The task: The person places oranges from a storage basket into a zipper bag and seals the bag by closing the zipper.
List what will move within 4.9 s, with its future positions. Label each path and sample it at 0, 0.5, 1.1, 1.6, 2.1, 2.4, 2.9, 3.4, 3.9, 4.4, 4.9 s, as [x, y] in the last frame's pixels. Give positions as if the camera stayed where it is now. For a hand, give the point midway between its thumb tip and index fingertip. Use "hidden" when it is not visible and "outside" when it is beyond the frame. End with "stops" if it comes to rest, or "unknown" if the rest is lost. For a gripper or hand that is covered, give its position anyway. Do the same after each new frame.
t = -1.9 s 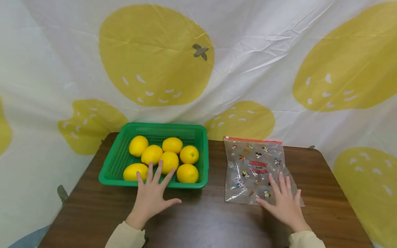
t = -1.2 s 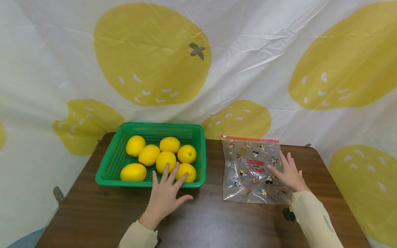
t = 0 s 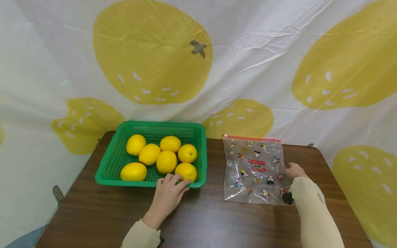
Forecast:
clear cartoon-print zipper bag with red seal: [255, 170] [254, 171] [256, 173] [254, 173] [252, 171] [252, 172] [254, 173] [254, 176] stops
left hand: [194, 182] [193, 182] [193, 182] [194, 182] [193, 182] [194, 182] [193, 182] [198, 164] [204, 138] [207, 140] [209, 140]
right hand: [283, 165] [282, 169] [285, 170] [284, 168] [283, 167] [285, 169] [287, 172] [289, 176] [290, 178] [288, 178] [297, 157]

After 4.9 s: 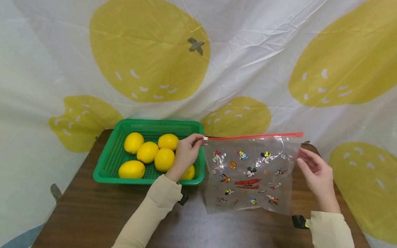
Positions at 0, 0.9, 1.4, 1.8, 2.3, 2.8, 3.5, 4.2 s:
clear cartoon-print zipper bag with red seal: [251, 174] [248, 166] [247, 165] [247, 164] [245, 165] [246, 166] [244, 169] [238, 163]
left hand: [208, 138] [209, 137] [211, 138] [213, 140] [211, 140] [207, 141] [203, 142] [203, 156]
right hand: [295, 154] [225, 129] [211, 139] [214, 140] [226, 139] [250, 137] [291, 138] [271, 120]

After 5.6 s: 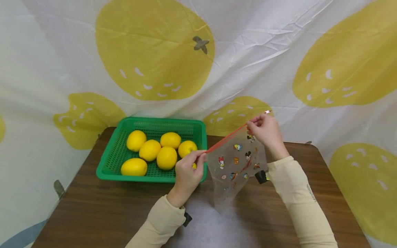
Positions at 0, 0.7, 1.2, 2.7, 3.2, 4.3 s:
clear cartoon-print zipper bag with red seal: [237, 161] [237, 165] [236, 168] [237, 163] [242, 166] [247, 174]
left hand: [209, 152] [230, 138] [220, 136] [211, 144] [218, 145] [196, 156]
right hand: [248, 123] [242, 129] [244, 135] [249, 145] [250, 138] [247, 146]

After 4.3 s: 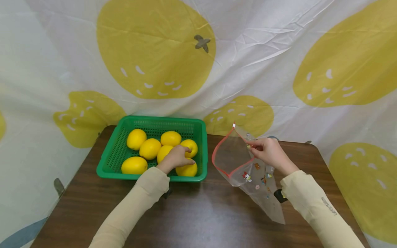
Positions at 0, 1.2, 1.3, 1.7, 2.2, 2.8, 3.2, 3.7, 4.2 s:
yellow-orange citrus fruit: [187, 168] [187, 168] [187, 168] [186, 166] [185, 160] [197, 148] [212, 147] [225, 153] [222, 159]
left hand: [196, 155] [197, 162] [197, 162] [196, 161] [193, 153] [202, 142] [214, 140] [228, 147] [227, 151]

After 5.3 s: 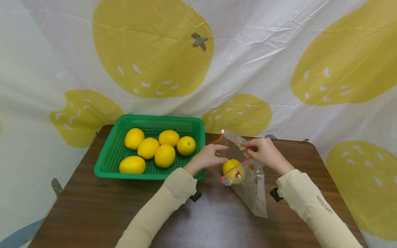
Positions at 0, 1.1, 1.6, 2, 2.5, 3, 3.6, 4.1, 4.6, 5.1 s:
yellow-orange citrus fruit: [164, 156] [164, 156] [164, 156] [164, 156] [165, 157] [166, 158] [168, 160] [168, 161] [173, 154] [181, 147]
left hand: [229, 152] [184, 137] [175, 142] [177, 141] [177, 146] [175, 150] [178, 153] [179, 154] [182, 147] [187, 139]

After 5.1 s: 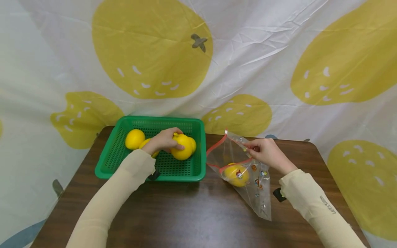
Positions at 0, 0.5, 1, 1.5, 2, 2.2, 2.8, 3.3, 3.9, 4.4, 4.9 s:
yellow-orange citrus fruit: [181, 147] [194, 144] [208, 148] [219, 152] [224, 155] [228, 156] [228, 168] stops
left hand: [187, 140] [196, 136] [208, 140] [219, 143] [225, 146] [227, 147] [226, 145] [201, 135] [169, 134] [155, 144] [146, 160]

